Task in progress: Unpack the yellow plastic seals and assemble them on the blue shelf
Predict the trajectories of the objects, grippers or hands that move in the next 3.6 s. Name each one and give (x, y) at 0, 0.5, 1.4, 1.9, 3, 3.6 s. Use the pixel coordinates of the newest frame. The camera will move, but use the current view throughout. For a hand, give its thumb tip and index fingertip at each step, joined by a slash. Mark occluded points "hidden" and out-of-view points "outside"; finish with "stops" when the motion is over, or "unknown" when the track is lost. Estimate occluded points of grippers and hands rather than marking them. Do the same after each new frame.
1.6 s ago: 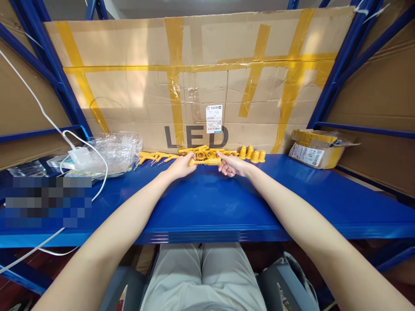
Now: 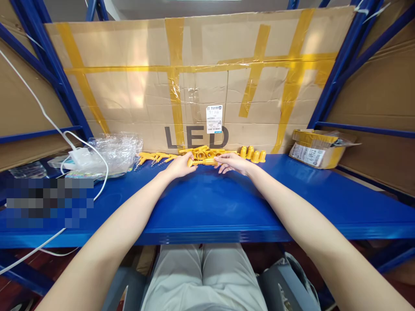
yellow plastic seal assembly: (203, 162) (203, 161) (203, 162) (203, 160) (187, 152) (189, 151)
yellow plastic seal piece with chain: (170, 157) (170, 157) (170, 157) (170, 157) (170, 157) (161, 156)
left hand: (197, 166)/(193, 161) (197, 167)/(194, 161) (197, 167)/(194, 161) (199, 167)/(197, 156) (177, 159)/(177, 162) (176, 163)/(179, 156)
right hand: (213, 158)/(214, 163) (212, 155)/(216, 164) (214, 161)/(214, 161) (213, 156)/(214, 156) (193, 155)/(191, 146) (257, 155)/(257, 149)

